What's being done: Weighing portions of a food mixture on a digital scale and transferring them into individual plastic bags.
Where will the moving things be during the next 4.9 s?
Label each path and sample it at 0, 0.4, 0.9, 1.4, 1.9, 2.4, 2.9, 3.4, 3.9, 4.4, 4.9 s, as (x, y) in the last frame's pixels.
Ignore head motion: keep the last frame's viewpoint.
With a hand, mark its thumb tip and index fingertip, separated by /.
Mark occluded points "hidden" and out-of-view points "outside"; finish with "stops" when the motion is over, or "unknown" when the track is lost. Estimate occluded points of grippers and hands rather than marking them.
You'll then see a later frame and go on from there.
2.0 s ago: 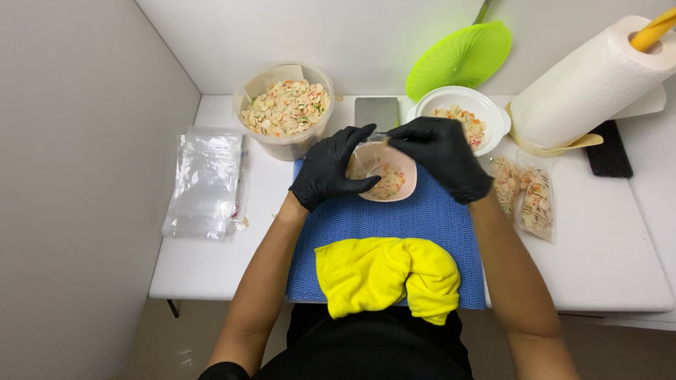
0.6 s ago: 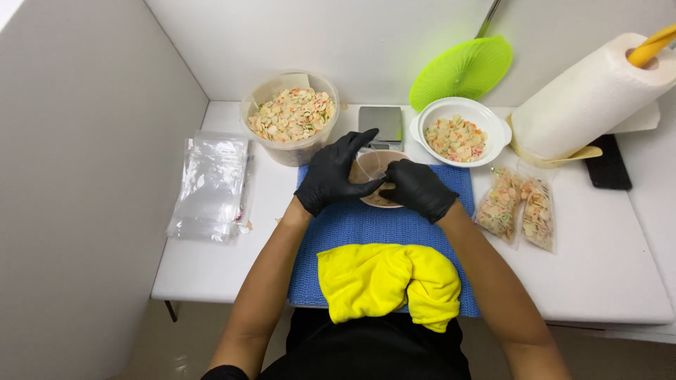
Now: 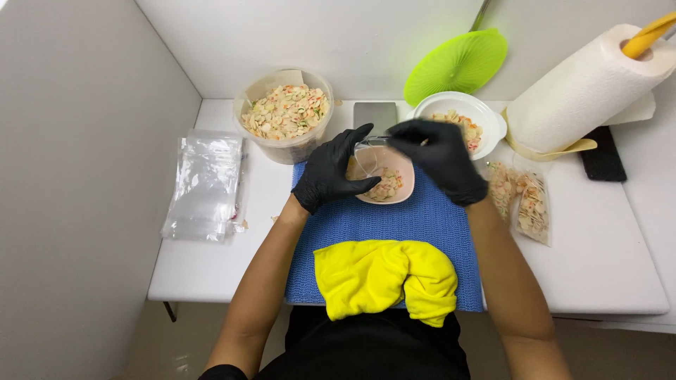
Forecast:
clear plastic zip bag: (362, 160) (356, 160) (360, 163) (361, 161) (360, 162) (356, 159) (358, 161) (345, 150) (357, 159) (347, 151) (360, 163)
left hand: (377, 185)/(370, 127) (373, 181)/(366, 126) (377, 185)/(373, 130) (378, 184)/(371, 127) (377, 184)/(371, 128) (374, 175)/(366, 123) (376, 181)/(368, 125) (367, 165)/(352, 107) (375, 177)/(367, 123) (367, 166)/(355, 113) (380, 185)/(373, 128)
right hand: (386, 141)/(387, 131) (381, 192)/(378, 182) (394, 147)/(396, 136) (365, 188)/(371, 176) (399, 149)/(406, 140) (364, 187)/(368, 174) (398, 165)/(395, 157) (402, 146)/(394, 135) (385, 179)/(381, 175) (392, 148)/(390, 138) (382, 180)/(380, 176)

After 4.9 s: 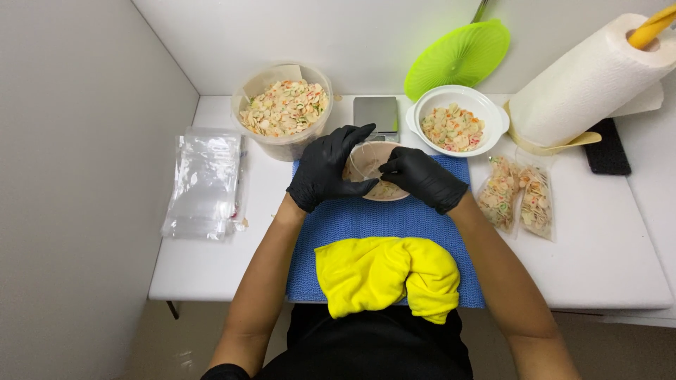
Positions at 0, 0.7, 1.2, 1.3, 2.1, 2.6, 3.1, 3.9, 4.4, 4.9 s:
clear plastic zip bag: (360, 161) (348, 149) (358, 160) (360, 161) (359, 160) (347, 150) (362, 159) stops
left hand: (380, 183)/(373, 126) (370, 167)/(357, 111) (377, 180)/(370, 123) (375, 182)/(371, 124) (379, 182)/(371, 122) (367, 169)/(347, 113) (376, 170)/(372, 119) (376, 179)/(371, 125) stops
right hand: (382, 178)/(380, 174) (391, 146)/(389, 142) (392, 161)/(388, 153) (396, 142)/(395, 133) (385, 174)/(383, 171) (401, 127)/(401, 123) (383, 178)/(378, 173) (362, 180)/(369, 174) (393, 144)/(393, 134) (380, 193)/(378, 180)

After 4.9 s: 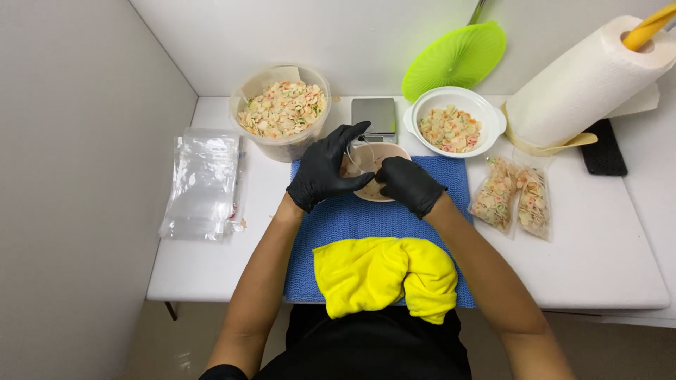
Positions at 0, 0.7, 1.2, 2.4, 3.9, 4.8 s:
right hand: (378, 192)/(376, 179) (388, 136)/(387, 123) (372, 181)/(377, 177) (374, 178)/(375, 172) (387, 137)/(384, 122) (386, 143)/(387, 130)

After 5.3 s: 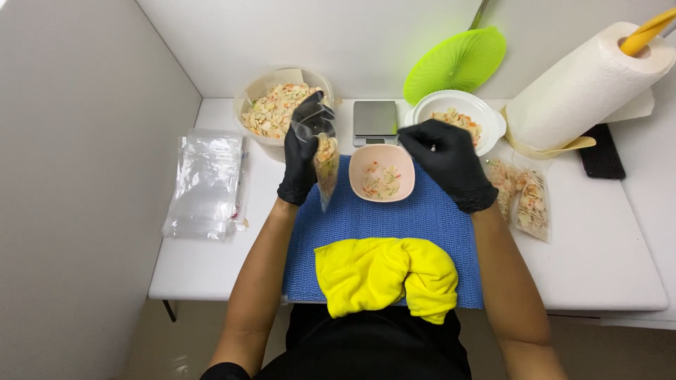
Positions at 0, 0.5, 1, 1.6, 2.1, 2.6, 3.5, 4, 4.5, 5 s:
clear plastic zip bag: (323, 158) (350, 152) (358, 158) (355, 155) (360, 160) (345, 150) (360, 160) (351, 153) (362, 162) (346, 149)
left hand: (317, 134)/(313, 105) (373, 170)/(363, 119) (376, 176)/(370, 124) (376, 173)/(366, 120) (378, 178)/(373, 126) (367, 158)/(353, 110) (377, 180)/(371, 125) (373, 169)/(363, 116) (378, 184)/(376, 129) (369, 164)/(356, 110)
right hand: (399, 136)/(401, 132) (377, 185)/(374, 178) (387, 138)/(388, 129) (376, 177)/(377, 175) (375, 149)/(376, 131) (372, 189)/(365, 183) (388, 134)/(391, 123) (382, 191)/(379, 182) (399, 141)/(400, 130) (379, 187)/(373, 176)

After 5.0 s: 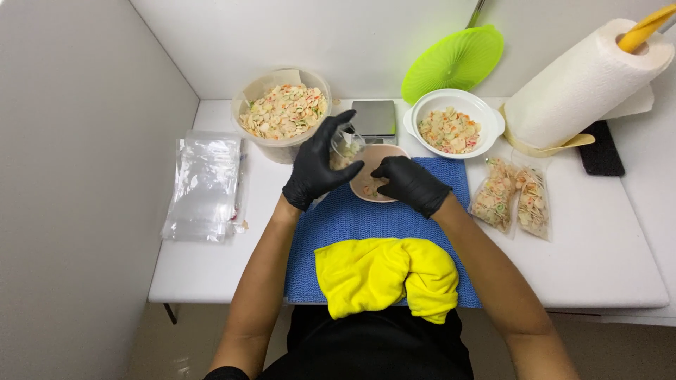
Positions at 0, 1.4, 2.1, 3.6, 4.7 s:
clear plastic zip bag: (344, 150) (357, 160) (338, 148) (341, 149) (332, 155)
small pink bowl: (380, 173) (380, 173) (380, 173) (380, 173) (391, 165)
left hand: (368, 164)/(354, 110) (374, 181)/(369, 126) (362, 154)/(343, 103) (364, 157)/(350, 110) (329, 148)/(317, 102)
right hand: (378, 186)/(372, 175) (374, 177)/(372, 173) (376, 185)/(372, 173) (383, 168)/(377, 164) (408, 157)/(409, 147)

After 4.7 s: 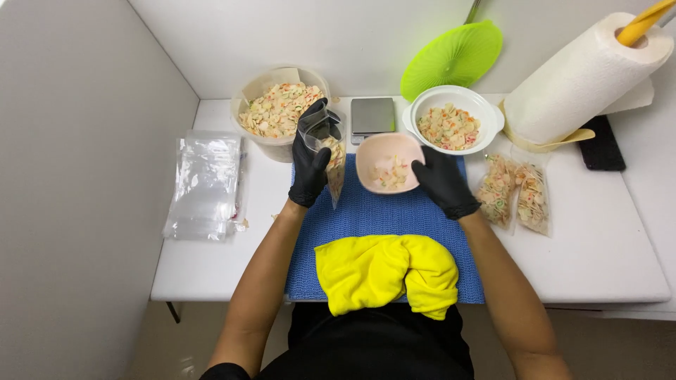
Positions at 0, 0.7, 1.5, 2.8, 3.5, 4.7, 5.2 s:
clear plastic zip bag: (330, 154) (344, 152) (374, 152) (354, 151) (346, 154) (357, 165) (367, 154)
small pink bowl: (390, 164) (415, 145) (383, 79) (412, 176) stops
left hand: (326, 146)/(315, 101) (361, 154)/(341, 108) (391, 147)/(374, 108) (364, 153)/(347, 109) (364, 149)/(337, 109) (361, 162)/(351, 117) (360, 142)/(346, 112)
right hand: (407, 155)/(407, 145) (440, 140)/(442, 131) (430, 63)/(427, 35) (446, 201)/(444, 189) (453, 186)/(452, 178) (391, 155)/(389, 126) (378, 136)/(392, 130)

